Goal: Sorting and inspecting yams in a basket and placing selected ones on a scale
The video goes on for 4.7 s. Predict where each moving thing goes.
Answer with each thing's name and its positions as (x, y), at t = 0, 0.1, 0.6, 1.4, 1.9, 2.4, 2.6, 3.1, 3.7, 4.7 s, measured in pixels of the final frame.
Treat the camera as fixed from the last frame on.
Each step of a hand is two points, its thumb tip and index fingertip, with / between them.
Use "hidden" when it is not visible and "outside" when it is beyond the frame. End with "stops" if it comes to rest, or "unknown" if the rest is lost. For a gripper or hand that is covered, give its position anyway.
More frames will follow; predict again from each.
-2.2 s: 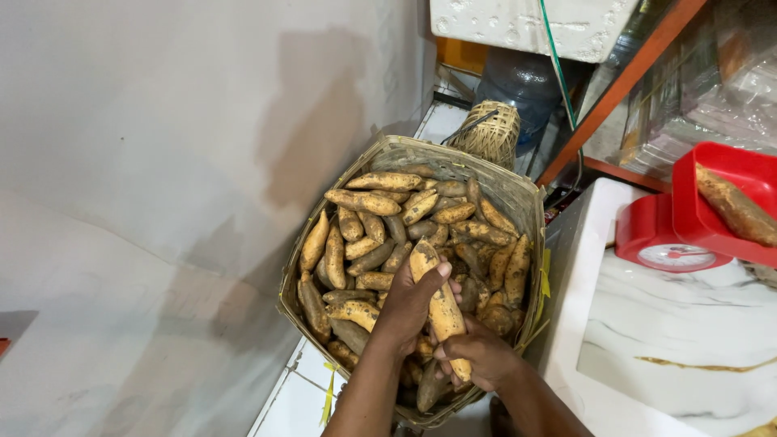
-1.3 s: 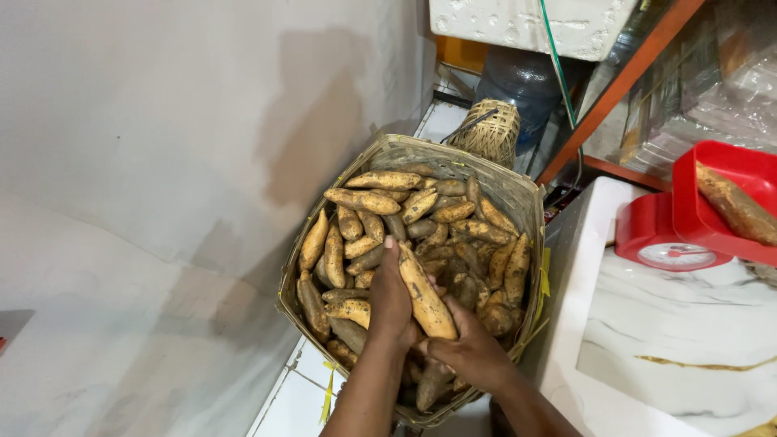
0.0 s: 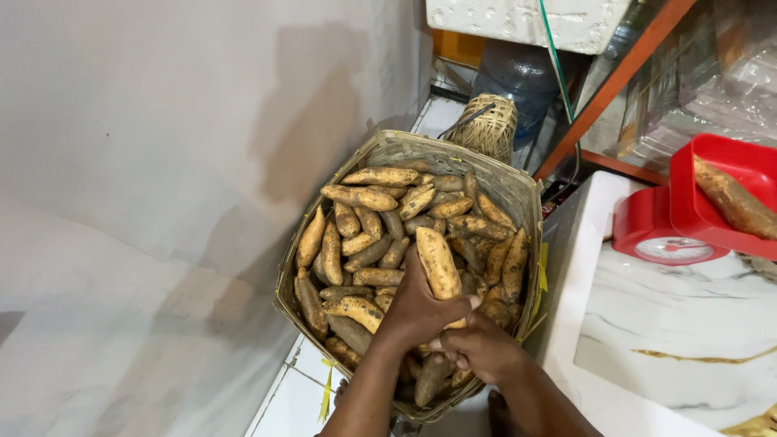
long yellow-orange yam with dark spots: (442, 279) (437, 282) (433, 288) (452, 285) (446, 285) (440, 293) (459, 280) (479, 289) stops
left hand: (474, 298)/(437, 251) (463, 278)/(438, 257) (445, 265)/(432, 248) (467, 286)/(434, 243) (469, 293)/(450, 250) (411, 248)/(442, 251) (445, 274)/(455, 251) (460, 286)/(469, 264) (452, 285)/(465, 277) (471, 290)/(477, 292)
right hand: (435, 344)/(438, 349) (432, 350)/(439, 333) (427, 344)/(429, 318) (436, 344)/(434, 337) (434, 335)/(430, 299) (432, 309)/(432, 285) (460, 287)/(459, 288) (463, 264)/(457, 248) (448, 268)/(463, 255) (503, 244)/(469, 250)

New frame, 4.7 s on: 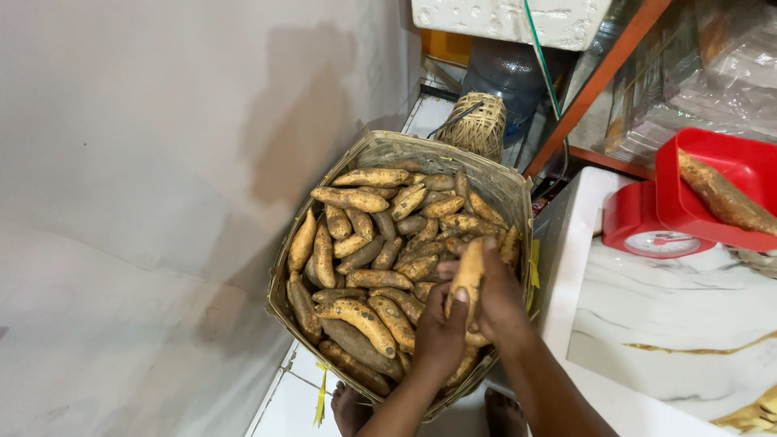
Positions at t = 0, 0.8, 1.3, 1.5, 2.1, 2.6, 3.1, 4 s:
long yellow-orange yam with dark spots: (467, 284) (454, 270) (466, 287) (456, 268) (457, 275) (480, 303) (460, 274) (475, 282)
left hand: (460, 287)/(467, 289) (432, 278)/(452, 268) (449, 298)/(456, 302) (437, 289)/(440, 282) (429, 282)/(461, 285) (455, 304)/(477, 299) (452, 300)/(456, 291) (474, 308)/(463, 297)
right hand: (491, 241)/(458, 247) (439, 272)/(442, 255) (480, 243)/(460, 246) (438, 274)/(435, 261) (439, 276)/(449, 249) (504, 232)/(465, 261) (457, 257)/(445, 252) (519, 232)/(472, 246)

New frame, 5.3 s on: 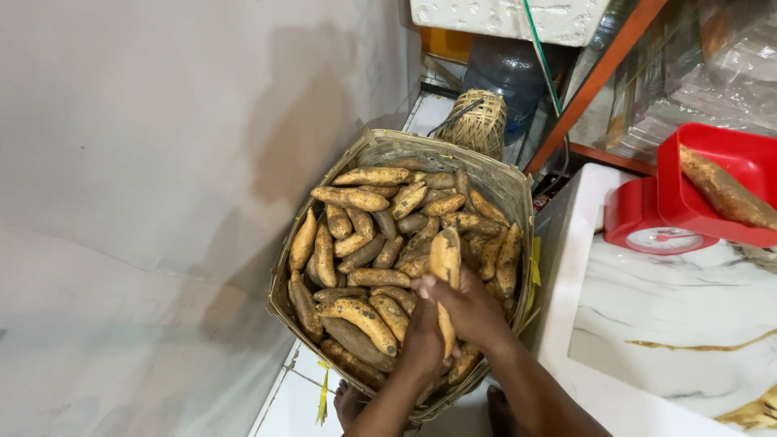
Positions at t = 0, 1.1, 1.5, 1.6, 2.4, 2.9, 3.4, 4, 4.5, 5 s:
long yellow-orange yam with dark spots: (446, 289) (452, 276) (439, 281) (454, 280) (412, 276) (408, 279) (418, 270) (410, 272) (408, 286) (398, 290)
left hand: (425, 287)/(456, 289) (460, 297)/(446, 283) (424, 284)/(440, 285) (434, 292)/(449, 291) (374, 254)/(375, 244) (427, 263)/(417, 267) (448, 281)/(413, 253) (430, 276)/(395, 246) (411, 263)/(399, 250) (360, 238)/(393, 258)
right hand: (429, 272)/(423, 263) (471, 253)/(441, 256) (423, 284)/(422, 275) (443, 266)/(432, 273) (444, 293)/(434, 271) (413, 338)/(410, 294) (412, 330)/(418, 302) (411, 340)/(411, 292) (410, 342)/(408, 306) (415, 343)/(425, 305)

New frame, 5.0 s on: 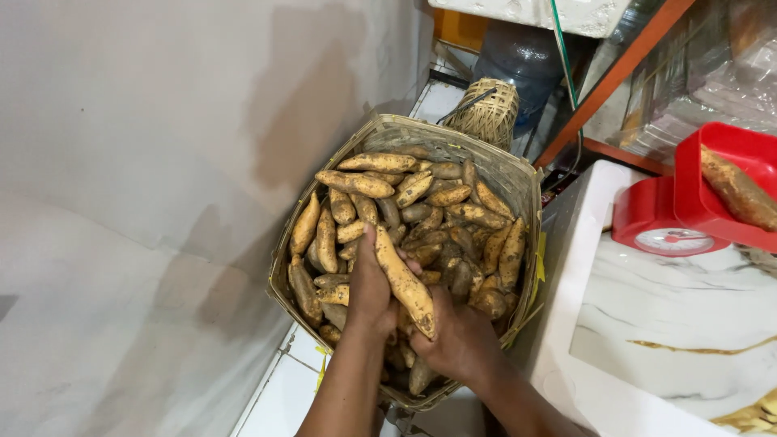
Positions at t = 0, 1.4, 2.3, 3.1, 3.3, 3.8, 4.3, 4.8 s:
long yellow-orange yam with dark spots: (404, 282) (401, 288) (405, 281) (408, 281) (418, 269) (408, 280) (422, 272) (431, 282)
left hand: (368, 227)/(400, 248) (388, 231)/(391, 243) (392, 230)/(413, 257) (374, 226)/(409, 253) (432, 253)/(421, 243) (369, 226)/(408, 257) (438, 251)/(424, 244) (451, 274)/(426, 244)
right hand: (418, 335)/(429, 298) (416, 332)/(429, 304) (416, 321)/(424, 278) (409, 333)/(419, 296) (415, 334)/(414, 306) (421, 329)/(433, 296) (424, 348)/(415, 317) (439, 344)/(430, 341)

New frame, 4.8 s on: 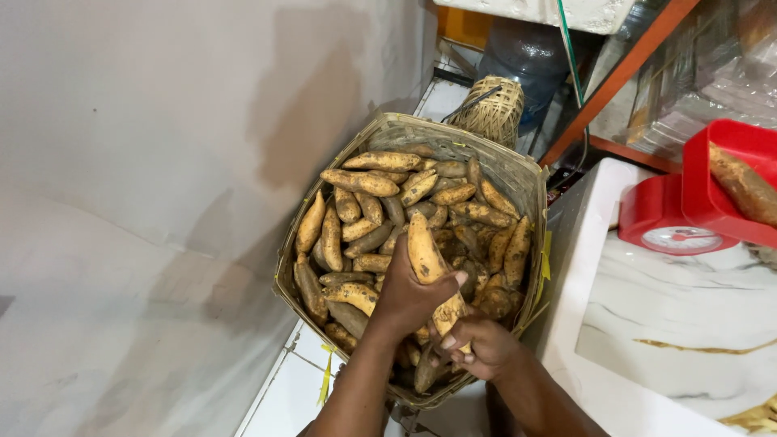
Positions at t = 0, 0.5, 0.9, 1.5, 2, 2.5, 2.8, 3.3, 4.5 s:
long yellow-orange yam with dark spots: (437, 280) (440, 270) (417, 285) (471, 248) (485, 293) (480, 272) (494, 280) (487, 278) (477, 278)
left hand: (457, 273)/(432, 242) (466, 276)/(424, 235) (395, 230)/(413, 250) (458, 276)/(459, 245) (483, 301)/(482, 268) (458, 285)/(468, 278) (473, 289)/(485, 288) (480, 306)/(470, 287) (454, 283)/(470, 290)
right hand: (444, 343)/(435, 340) (431, 330)/(424, 316) (408, 334)/(414, 297) (471, 265)/(465, 261) (495, 231)/(473, 246) (467, 254)/(452, 263) (523, 230)/(487, 250) (508, 229)/(488, 245) (467, 256)/(464, 241)

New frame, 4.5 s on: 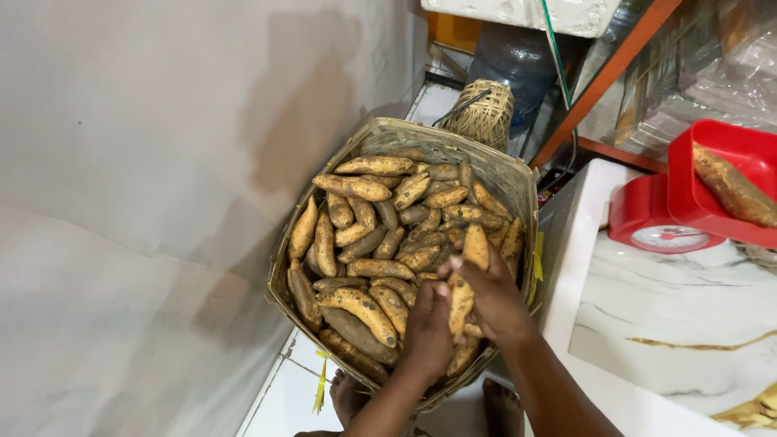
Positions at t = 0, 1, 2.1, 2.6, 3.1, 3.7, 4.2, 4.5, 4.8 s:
long yellow-orange yam with dark spots: (467, 280) (456, 281) (473, 295) (475, 285) (455, 269) (483, 302) (459, 271) (478, 294) (468, 295)
left hand: (445, 286)/(461, 292) (438, 285)/(457, 285) (450, 286)/(478, 294) (462, 300)/(461, 306) (432, 278)/(454, 272) (459, 296)/(480, 309) (432, 281)/(453, 275) (458, 293)/(473, 306) (445, 286)/(482, 308)
right hand: (456, 259)/(454, 243) (453, 256)/(437, 252) (482, 245)/(466, 245) (488, 230)/(471, 242) (432, 274)/(438, 258) (506, 224)/(490, 254) (438, 265)/(442, 251) (494, 228)/(470, 260) (484, 235)/(460, 243)

